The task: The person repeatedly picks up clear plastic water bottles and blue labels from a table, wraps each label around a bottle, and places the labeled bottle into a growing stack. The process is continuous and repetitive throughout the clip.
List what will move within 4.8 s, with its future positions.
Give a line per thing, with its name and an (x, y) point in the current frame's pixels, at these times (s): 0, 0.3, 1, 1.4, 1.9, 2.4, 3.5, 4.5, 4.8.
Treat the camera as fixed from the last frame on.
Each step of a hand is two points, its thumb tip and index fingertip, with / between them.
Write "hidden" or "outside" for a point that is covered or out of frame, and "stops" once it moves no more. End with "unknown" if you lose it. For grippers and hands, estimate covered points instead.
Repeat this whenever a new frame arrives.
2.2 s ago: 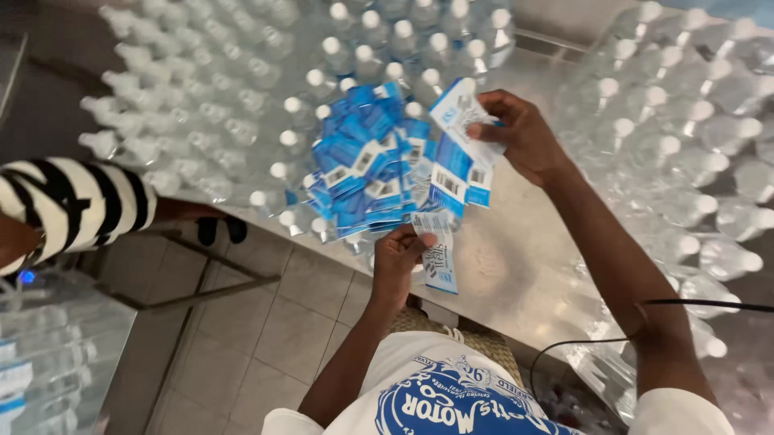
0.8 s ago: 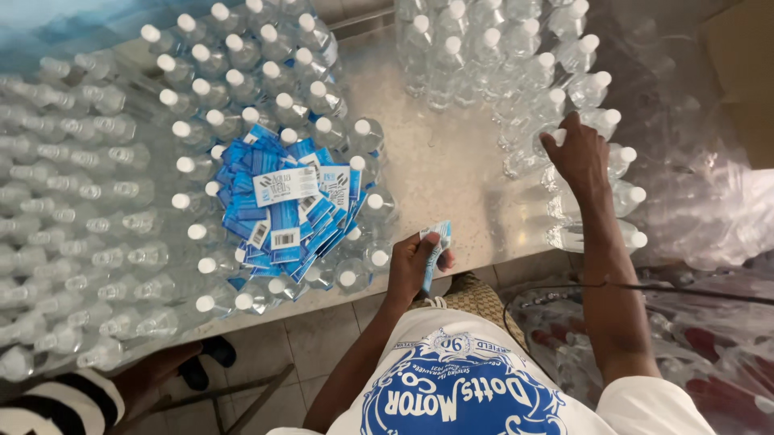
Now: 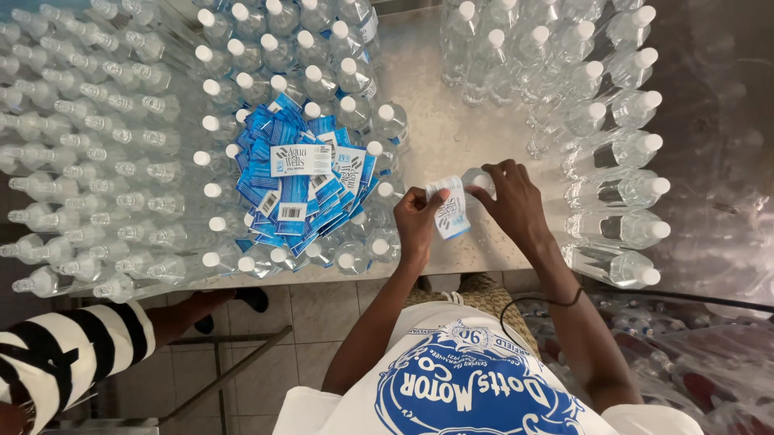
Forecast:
blue and white sleeve label: (449, 208) (472, 211) (481, 204) (481, 183) (484, 184) (485, 187) (494, 202) (476, 204) (484, 205)
left hand: (446, 192)/(436, 200) (475, 192)/(453, 202) (481, 201)/(469, 196) (476, 177)/(474, 160) (478, 179)/(474, 163) (475, 178)/(475, 157) (479, 178)/(479, 161) (487, 205)/(465, 172) (466, 196)/(460, 170)
right hand: (471, 189)/(486, 171) (484, 198)/(489, 193) (496, 198)/(493, 198) (499, 173)/(494, 161) (491, 193)/(501, 157) (481, 210)/(495, 162) (479, 207)/(500, 164) (467, 210)/(499, 169) (466, 206)/(499, 170)

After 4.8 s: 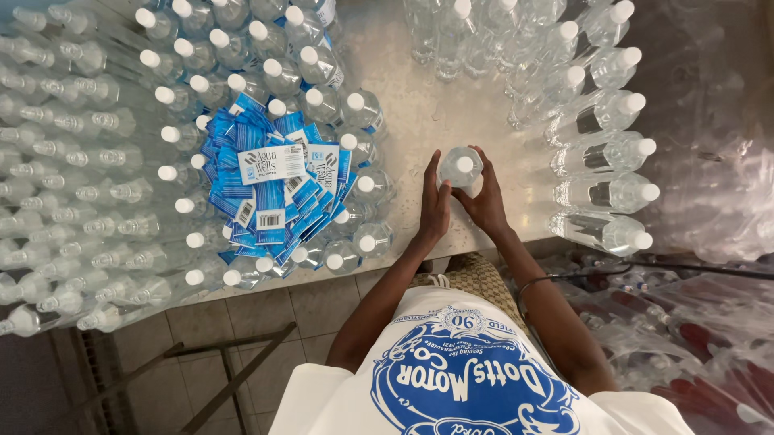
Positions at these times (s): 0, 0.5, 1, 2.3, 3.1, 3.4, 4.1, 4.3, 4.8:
clear water bottle with white cap: (461, 168) (464, 166) (465, 165) (463, 167) (414, 151) (385, 141) stops
clear water bottle with white cap: (453, 41) (453, 41) (453, 41) (453, 41) (453, 41) (453, 41) (444, 49) (444, 87) (455, 145)
blue and white sleeve label: (272, 163) (272, 163) (272, 163) (272, 163) (272, 163) (272, 163) (257, 181) (335, 177) (439, 175)
left hand: (447, 179)/(437, 152) (454, 175)/(445, 149) (473, 186)/(441, 150) (479, 178)/(447, 148) (444, 213)/(424, 189) (338, 213)/(336, 192) (240, 182)/(233, 173) (325, 171)/(320, 169) (414, 172)/(420, 158)
right hand: (448, 189)/(478, 147) (452, 184)/(482, 140) (449, 185)/(479, 142) (455, 189)/(478, 150) (412, 172)/(429, 135) (390, 172)/(403, 129) (439, 32)/(453, 17) (446, 85)/(458, 73) (448, 154)/(457, 135)

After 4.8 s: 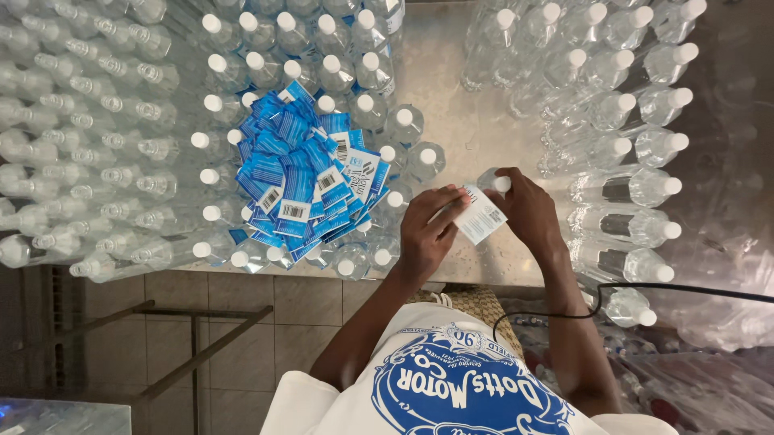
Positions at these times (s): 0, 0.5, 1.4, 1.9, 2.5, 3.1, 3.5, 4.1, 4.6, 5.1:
blue and white sleeve label: (476, 214) (492, 201) (479, 221) (483, 220) (505, 220) (492, 234) (492, 227) (498, 227) (503, 216) (499, 210)
left hand: (458, 209)/(471, 199) (477, 210)/(506, 204) (491, 231)/(489, 203) (485, 212)/(486, 198) (483, 221)/(496, 214) (480, 212)/(482, 184) (490, 209)/(492, 181) (490, 195)/(508, 198) (501, 227)/(507, 187) (491, 212)/(489, 173)
right hand: (486, 193)/(498, 177) (523, 211)/(514, 206) (495, 239)/(509, 229) (500, 230)/(503, 222) (500, 233)/(520, 231) (502, 250)/(520, 248) (529, 224)/(507, 214) (536, 221)/(542, 203) (522, 225)/(538, 214) (514, 234)/(524, 216)

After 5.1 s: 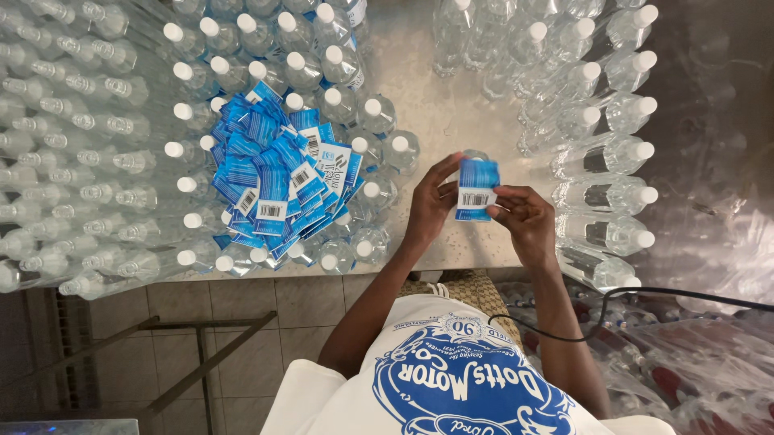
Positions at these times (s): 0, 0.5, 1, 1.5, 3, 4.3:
blue and white sleeve label: (476, 190) (471, 199) (479, 163) (477, 166) (482, 184) hidden
left hand: (465, 192)/(458, 152) (451, 197)/(449, 184) (478, 151)/(478, 140) (462, 151)/(465, 130) (459, 157)/(464, 141) (442, 162)/(452, 145)
right hand: (488, 211)/(497, 191) (494, 202)/(494, 195) (502, 152)/(491, 143) (488, 163)/(492, 142) (462, 184)/(495, 148) (472, 184)/(503, 144)

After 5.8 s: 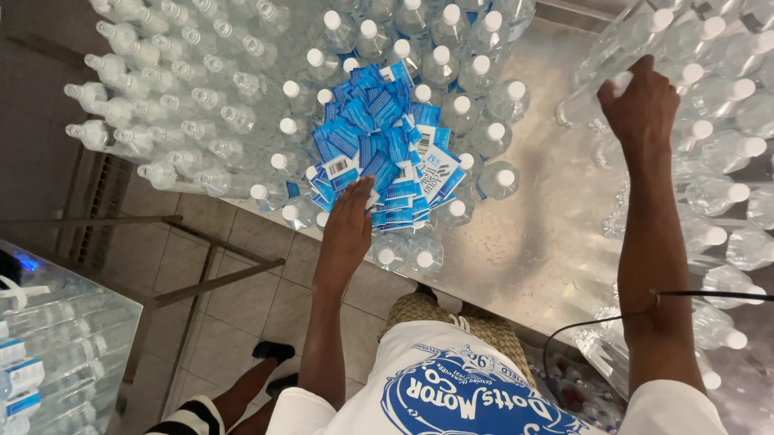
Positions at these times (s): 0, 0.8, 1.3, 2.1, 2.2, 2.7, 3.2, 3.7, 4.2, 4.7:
clear water bottle with white cap: (590, 101) (544, 218) (557, 218) stops
blue and white sleeve label: (375, 184) (436, 188) (526, 226) (551, 252) (563, 269) (537, 261) (543, 263) (539, 275) (547, 272) (562, 219)
left hand: (369, 212)/(373, 180) (440, 202)/(431, 193) (539, 245)/(528, 223) (542, 273)/(543, 221) (548, 287)/(562, 252) (532, 238)/(516, 198) (528, 253)/(532, 218) (534, 254)/(539, 217) (546, 248)/(558, 224) (573, 206)/(576, 192)
right hand: (611, 82)/(632, 75) (549, 223)/(570, 217) (552, 253)/(547, 246) (556, 266)/(570, 274) (559, 266)/(571, 275) (540, 284)/(558, 285) (568, 297)/(578, 293) (558, 305)/(567, 294) (578, 291)/(569, 257) (594, 221)/(599, 207)

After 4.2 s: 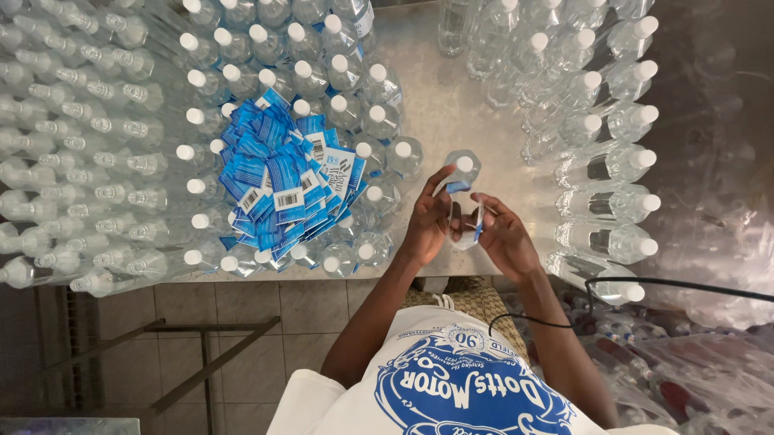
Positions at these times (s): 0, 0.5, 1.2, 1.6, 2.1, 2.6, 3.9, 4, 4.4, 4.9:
blue and white sleeve label: (464, 217) (462, 166) (466, 164) (465, 170) (465, 170) (470, 180) (471, 183) (471, 183) (470, 182) (459, 181)
left hand: (448, 197)/(453, 172) (457, 151)/(457, 139) (452, 154)/(448, 140) (444, 151)/(454, 139) (447, 154)/(451, 140) (445, 155)/(453, 139) (477, 186)/(451, 145) (477, 183)/(452, 146) (468, 182)/(449, 145) (467, 192)/(442, 146)
right hand: (487, 222)/(472, 196) (482, 157)/(483, 143) (470, 175)/(481, 147) (480, 169)/(480, 148) (487, 164)/(485, 142) (449, 185)/(486, 144) (451, 190)/(478, 147) (454, 186)/(478, 148) (449, 186)/(476, 147) (462, 184)/(488, 141)

